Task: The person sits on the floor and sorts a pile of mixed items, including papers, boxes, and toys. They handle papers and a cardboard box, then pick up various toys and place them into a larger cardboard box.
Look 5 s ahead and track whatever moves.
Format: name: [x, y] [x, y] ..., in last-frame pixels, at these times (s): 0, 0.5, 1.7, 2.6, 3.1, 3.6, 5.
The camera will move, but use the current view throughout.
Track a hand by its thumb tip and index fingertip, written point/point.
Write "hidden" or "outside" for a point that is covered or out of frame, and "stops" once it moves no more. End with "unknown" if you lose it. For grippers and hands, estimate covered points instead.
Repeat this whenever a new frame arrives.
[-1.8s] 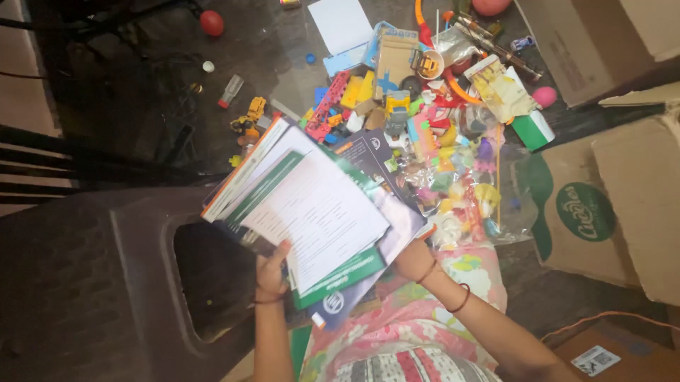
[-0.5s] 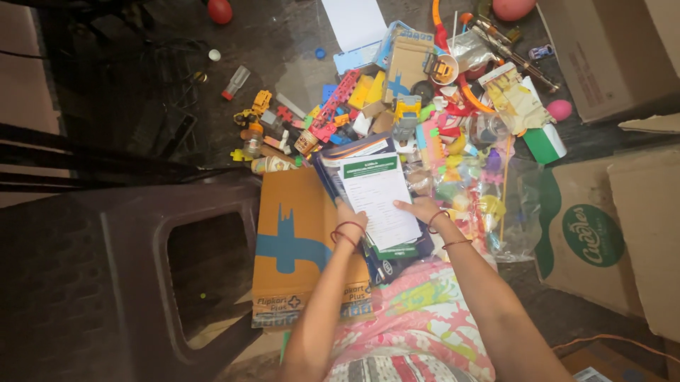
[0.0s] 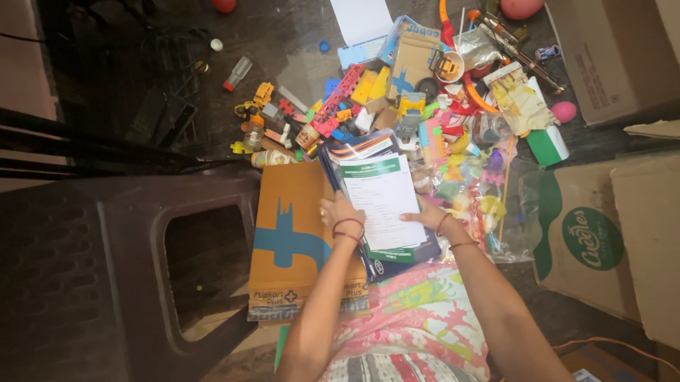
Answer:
stack of dark blue flyers: [377, 205] [369, 185] [299, 150] [299, 144] [302, 142] [341, 171] [358, 316]
stack of white and green forms: [382, 207] [387, 193] [352, 194] [356, 189] [355, 190] [354, 180] [373, 247]
blank white paper sheet: [361, 14] [361, 14] [342, 7] [348, 7] [292, 1] [345, 171] [369, 258]
left hand: [358, 210]/[341, 196] [355, 212]/[352, 196] [328, 216]/[314, 214] [333, 214]/[321, 213] [333, 211]/[322, 211] [339, 211]/[331, 200] [353, 287]/[341, 273]
right hand: [401, 219]/[402, 197] [414, 200]/[412, 170] [337, 51]/[354, 24] [342, 56]/[352, 34] [327, 43]/[313, 21] [377, 223]/[351, 193] [425, 279]/[430, 252]

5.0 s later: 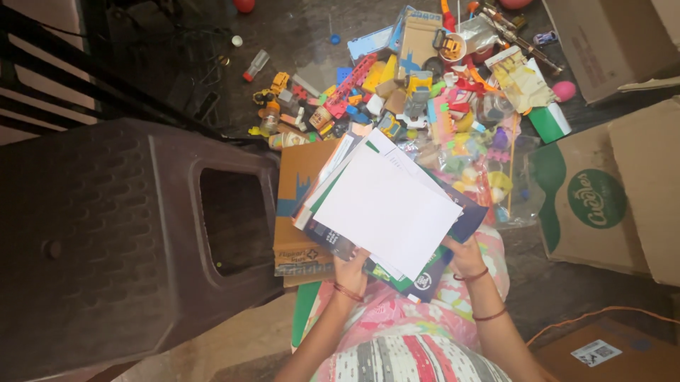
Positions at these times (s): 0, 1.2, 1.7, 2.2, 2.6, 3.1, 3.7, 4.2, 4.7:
stack of dark blue flyers: [388, 215] [378, 235] [375, 239] [377, 240] [369, 271] [366, 263] stops
stack of white and green forms: [388, 210] [390, 259] [387, 255] [382, 255] [388, 246] [399, 237] [385, 239] [387, 218] [399, 209]
blank white paper sheet: [387, 210] [414, 267] [392, 257] [382, 262] [384, 244] [394, 235] [385, 241] [387, 219] [399, 210]
left hand: [370, 247]/[357, 237] [353, 259]/[347, 239] [348, 253]/[336, 239] [338, 261]/[339, 247] [341, 236]/[343, 231] [347, 227]/[350, 219] [353, 250]/[348, 231] [356, 221]/[350, 212] [356, 185]/[353, 181]
right hand: [438, 238]/[442, 213] [446, 232]/[438, 227] [437, 239]/[435, 225] [438, 237]/[434, 227] [432, 242]/[427, 230] [484, 241]/[451, 218] [411, 250]/[409, 234] [410, 227]/[411, 217] [414, 219]/[415, 213]

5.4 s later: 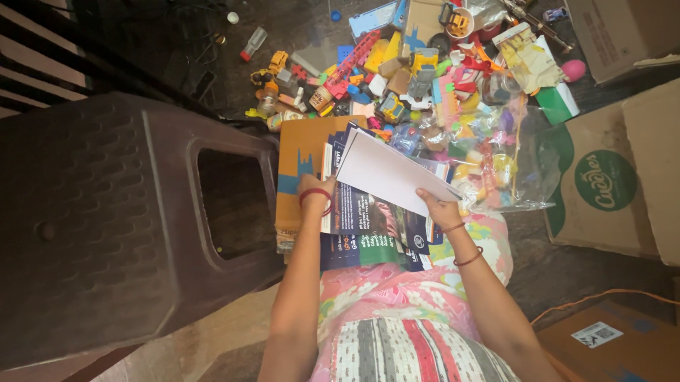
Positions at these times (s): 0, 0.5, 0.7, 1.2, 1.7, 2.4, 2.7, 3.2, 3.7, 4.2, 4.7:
stack of dark blue flyers: [377, 207] [374, 205] [376, 205] [384, 202] [386, 199] [371, 188] [375, 198] [377, 207] [377, 218] [386, 246] [380, 223]
stack of white and green forms: [395, 172] [404, 165] [408, 167] [468, 139] [478, 143] stops
blank white paper sheet: [395, 173] [405, 166] [409, 168] [468, 139] [480, 142] stops
left hand: [334, 174]/[312, 180] [344, 184]/[327, 190] [345, 185]/[327, 191] [350, 193]/[338, 189] [351, 191]/[340, 184] [341, 194]/[335, 180] [339, 195]/[338, 184] [340, 197]/[316, 167] [336, 214]/[331, 206] [347, 248]/[348, 243] [315, 221]/[315, 218]
right hand: [419, 193]/[420, 187] [418, 194]/[420, 185] [419, 196]/[422, 187] [463, 174]/[466, 172] [445, 184]/[457, 199] [380, 169]/[381, 150] [377, 182]/[376, 158] [374, 186]/[372, 168] [374, 191]/[376, 172] [442, 199]/[409, 176] [450, 203]/[421, 200]

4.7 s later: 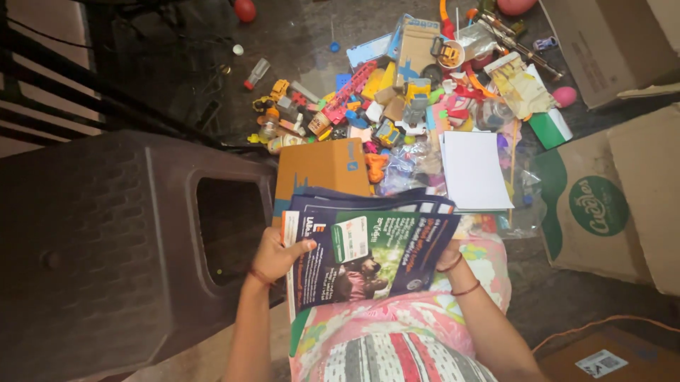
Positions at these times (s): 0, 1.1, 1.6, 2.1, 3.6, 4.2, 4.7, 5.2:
stack of dark blue flyers: [370, 249] [410, 173] [441, 186] [450, 205] [562, 322] [550, 335] [557, 352] [552, 353]
left hand: [311, 244]/[312, 241] [347, 166]/[345, 158] [371, 158]/[376, 150] [374, 175]/[399, 162] [545, 261]/[562, 265] [538, 285]/[545, 276] [544, 306]/[562, 294] [538, 297]/[547, 290]
right hand: [448, 226]/[419, 223] [460, 197]/[461, 193] [503, 209]/[503, 190] [512, 232]/[502, 216] outside outside outside outside

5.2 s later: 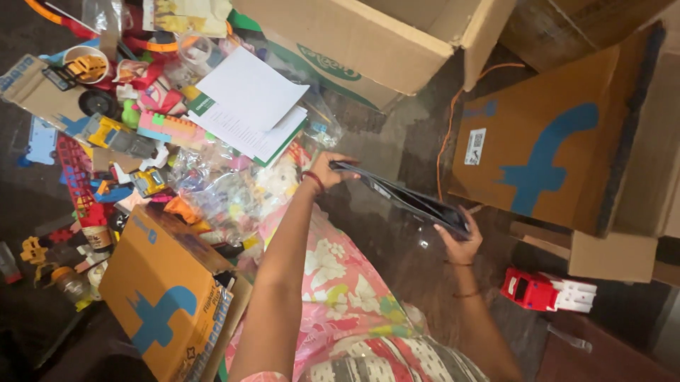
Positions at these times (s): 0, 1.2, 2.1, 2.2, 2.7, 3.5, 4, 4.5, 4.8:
stack of dark blue flyers: [404, 197] [401, 200] [398, 198] [399, 201] [410, 210] [346, 235] [327, 205] [306, 222] [314, 266]
flat orange Flipkart cardboard box: [168, 295] [168, 295] [168, 295] [168, 295] [168, 295] [168, 295] [168, 295] [186, 304] [183, 302]
left hand: [356, 177]/[357, 162] [355, 183]/[359, 157] [354, 182]/[353, 171] [355, 184]/[353, 172] [346, 170]/[355, 146] [260, 168]/[281, 152] [205, 258]/[194, 244] [215, 378]/[211, 363] [167, 364]/[161, 353]
right hand: [437, 226]/[458, 207] [434, 230]/[472, 206] [423, 229]/[429, 218] [424, 227]/[432, 214] [467, 228]/[466, 214] [416, 227]/[409, 217] [391, 208]/[387, 202] [371, 218]/[363, 207] [382, 246]/[373, 228]

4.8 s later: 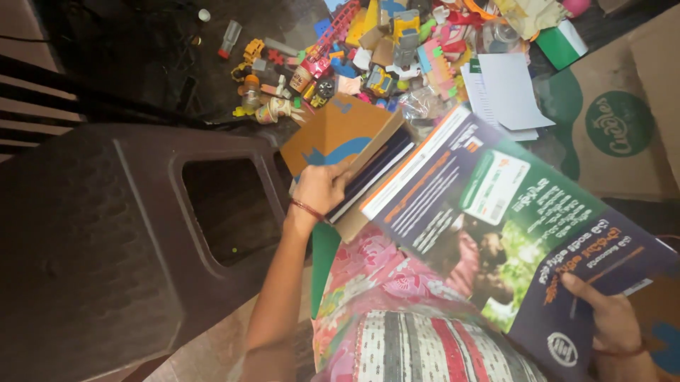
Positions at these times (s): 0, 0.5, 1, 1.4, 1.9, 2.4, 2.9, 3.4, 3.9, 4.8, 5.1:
stack of dark blue flyers: [510, 236] [472, 229] [462, 211] [459, 203] [409, 170] [393, 138] [373, 144] stops
flat orange Flipkart cardboard box: [342, 154] [343, 145] [341, 141] [341, 140] [346, 135] [354, 140] [354, 137] [351, 138] [347, 133] [340, 138] [350, 139]
single dark blue flyer: hidden hidden hidden hidden hidden hidden hidden [387, 164] [382, 160] [502, 245] [498, 230]
left hand: [345, 178]/[348, 167] [353, 166]/[353, 153] [358, 164]/[360, 154] [356, 162]/[359, 152] [368, 162]/[367, 158] [366, 165]/[366, 156] [354, 156]/[353, 148] [351, 153]/[351, 145] [337, 146]/[338, 130] [327, 149]/[326, 147] [330, 153]/[324, 157]
right hand: [567, 280]/[567, 261] [532, 261]/[534, 241] [531, 233]/[530, 215] [525, 223]/[524, 206] [436, 189]/[436, 177] [380, 155]/[377, 150] [372, 166]/[376, 154] [389, 146]/[386, 154] [391, 140]/[388, 146] [610, 207]/[597, 206] [599, 208]/[582, 211]

